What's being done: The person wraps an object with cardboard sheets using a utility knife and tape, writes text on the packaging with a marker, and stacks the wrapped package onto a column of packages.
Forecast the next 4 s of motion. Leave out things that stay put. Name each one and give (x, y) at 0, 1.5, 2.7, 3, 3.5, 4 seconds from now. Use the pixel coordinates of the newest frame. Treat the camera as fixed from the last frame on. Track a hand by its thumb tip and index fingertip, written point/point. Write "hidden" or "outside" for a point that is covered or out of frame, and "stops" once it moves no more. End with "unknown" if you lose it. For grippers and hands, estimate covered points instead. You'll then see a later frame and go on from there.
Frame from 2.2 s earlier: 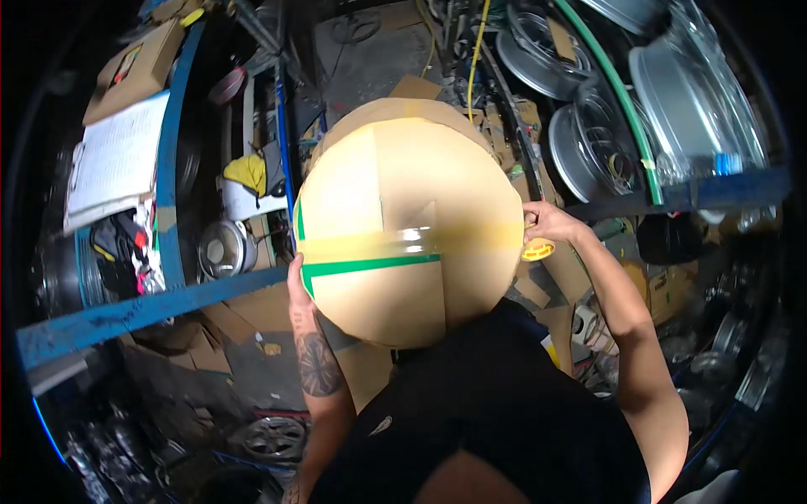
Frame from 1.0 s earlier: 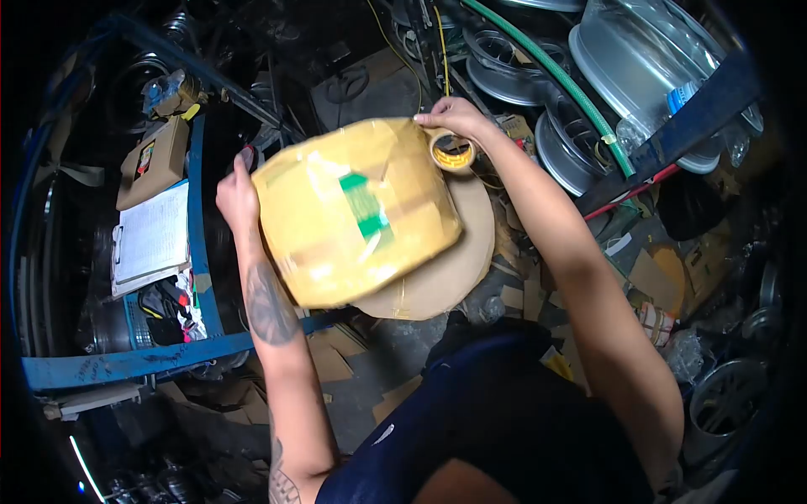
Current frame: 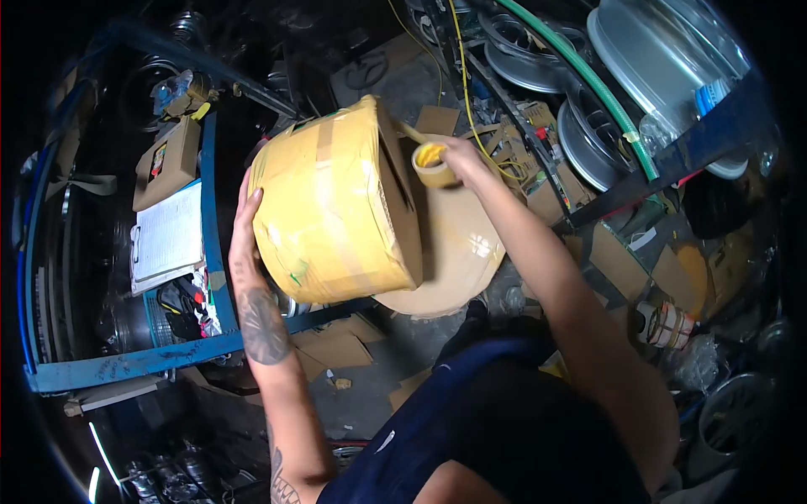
round cardboard package wrapped in yellow tape: (335, 204) (397, 214) stops
roll of yellow packing tape: (434, 164) (462, 295) (442, 317) (418, 371) (310, 374) (239, 368)
grey and red utility knife: (188, 291) (188, 291) (496, 365) (478, 330) (433, 317) (380, 354)
left hand: (258, 189)/(258, 169) (483, 327)/(468, 283) (460, 342)/(452, 310) (431, 382)/(428, 357) (386, 397)/(385, 393) (212, 355)/(225, 350)
right hand: (444, 159)/(432, 149) (473, 323)/(475, 301) (503, 383)/(501, 362) (483, 350)/(490, 333) (426, 335)/(429, 322) (384, 366)/(376, 351)

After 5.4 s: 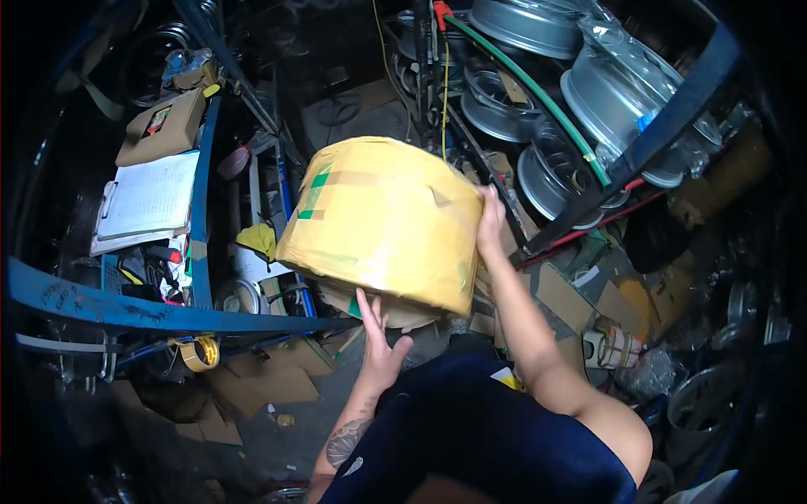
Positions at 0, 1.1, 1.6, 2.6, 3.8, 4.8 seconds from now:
round cardboard package wrapped in yellow tape: (382, 227) (388, 237) (401, 240) (402, 208) stops
left hand: (412, 336)/(357, 292) (348, 322)/(355, 314) (388, 280)/(394, 282) (396, 324)/(403, 328) (393, 239)/(383, 220) (278, 346)/(283, 345)
right hand: (492, 189)/(471, 192) (434, 124)/(452, 146) (425, 145)/(444, 154) (391, 249)/(376, 214) (404, 173)/(405, 152) (192, 269)/(181, 256)

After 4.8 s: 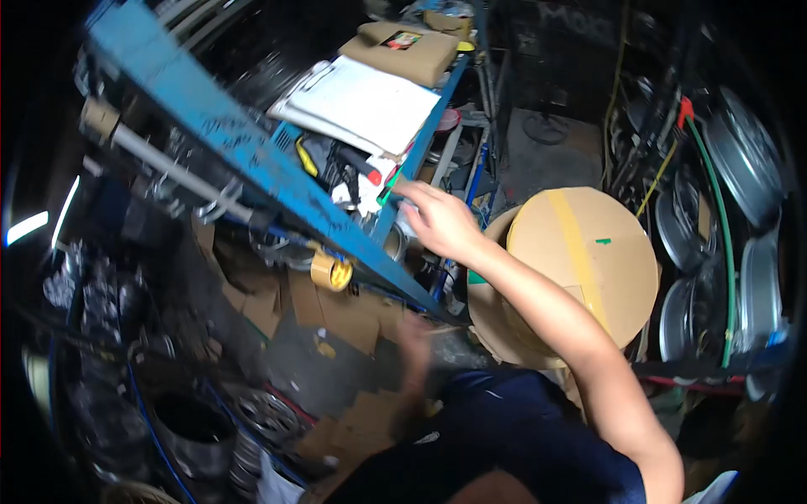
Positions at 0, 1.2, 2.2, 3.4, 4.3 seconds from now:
round cardboard package wrapped in yellow tape: (585, 271) (585, 271) (585, 271) (594, 262) (568, 237)
grey and red utility knife: (361, 166) (596, 309) (586, 292) (648, 314) (348, 163)
left hand: (413, 316)/(417, 318) (560, 191)/(552, 183) (559, 194)/(551, 190) (571, 348)/(592, 302) (455, 370)/(462, 377)
right hand: (404, 209)/(399, 188) (602, 330)/(605, 320) (597, 320)/(593, 296) (641, 325)/(653, 319) (358, 180)/(362, 150)

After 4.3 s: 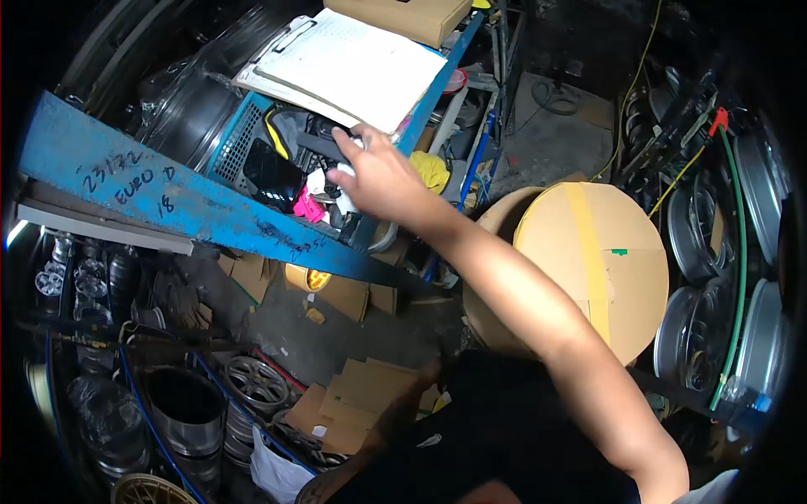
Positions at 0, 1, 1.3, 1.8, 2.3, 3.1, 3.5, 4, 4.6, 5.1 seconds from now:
round cardboard package wrapped in yellow tape: (593, 271) (606, 284) (586, 290) stops
grey and red utility knife: (323, 147) (341, 149) stops
black marker: hidden (528, 186) (522, 224) (577, 254) (549, 248) (554, 255) (548, 268) (557, 263) (576, 250) (592, 251)
black marker cap: hidden hidden hidden (540, 315) (523, 309) hidden hidden hidden hidden hidden
left hand: (445, 359)/(451, 366) (527, 217)/(529, 198) (519, 258)/(526, 262) (534, 315)/(531, 321) (523, 323)/(531, 316) stops
right hand: (335, 173)/(341, 132) (634, 218)/(634, 207) (622, 218)/(623, 210) (578, 235)/(567, 248) (534, 252)/(535, 247) (546, 259)/(544, 247) (542, 273)/(540, 258) (550, 267)/(549, 253) (570, 254)/(568, 242) (582, 254)/(582, 244)

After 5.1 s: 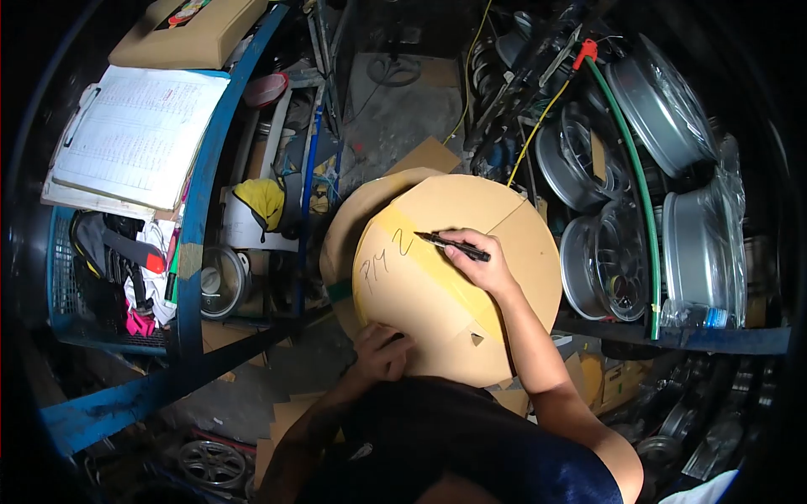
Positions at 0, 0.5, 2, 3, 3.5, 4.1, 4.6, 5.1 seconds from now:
black marker: (454, 246) (455, 249) (486, 221) (468, 267) (483, 253) (496, 256) (504, 231) (493, 233)
right hand: (443, 254)/(440, 241) (445, 255)/(441, 241) (478, 223)/(478, 215) (460, 276)/(455, 261) (476, 257)/(473, 247) (488, 258)/(486, 248) (507, 238)/(501, 228) (495, 239)/(490, 230)

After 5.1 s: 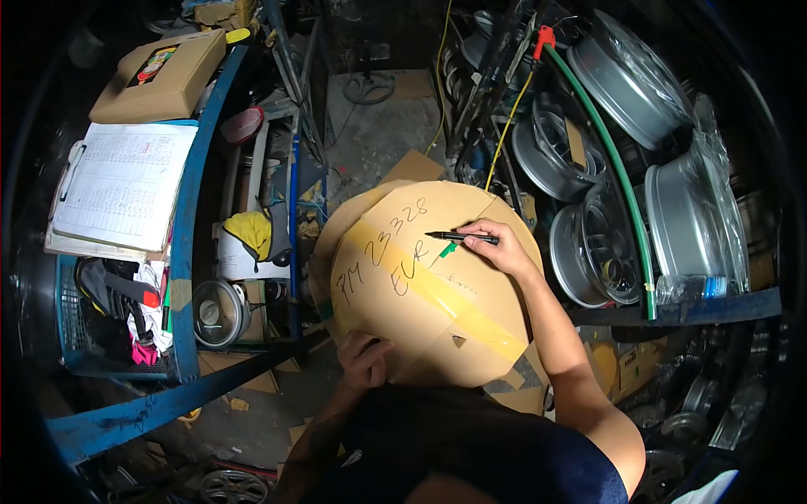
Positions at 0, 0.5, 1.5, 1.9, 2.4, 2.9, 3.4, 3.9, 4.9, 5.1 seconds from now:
black marker: (463, 237) (462, 236) (486, 225) (487, 215) (498, 202) (500, 199) (496, 212) (490, 215) (516, 268) (514, 268)
right hand: (465, 242)/(459, 234) (466, 243)/(460, 234) (488, 226)/(482, 224) (492, 215)/(486, 212) (505, 199)/(499, 200) (507, 195)/(501, 195) (503, 210)/(498, 210) (496, 213)/(490, 212) (523, 268)/(514, 270) (520, 265)/(514, 266)

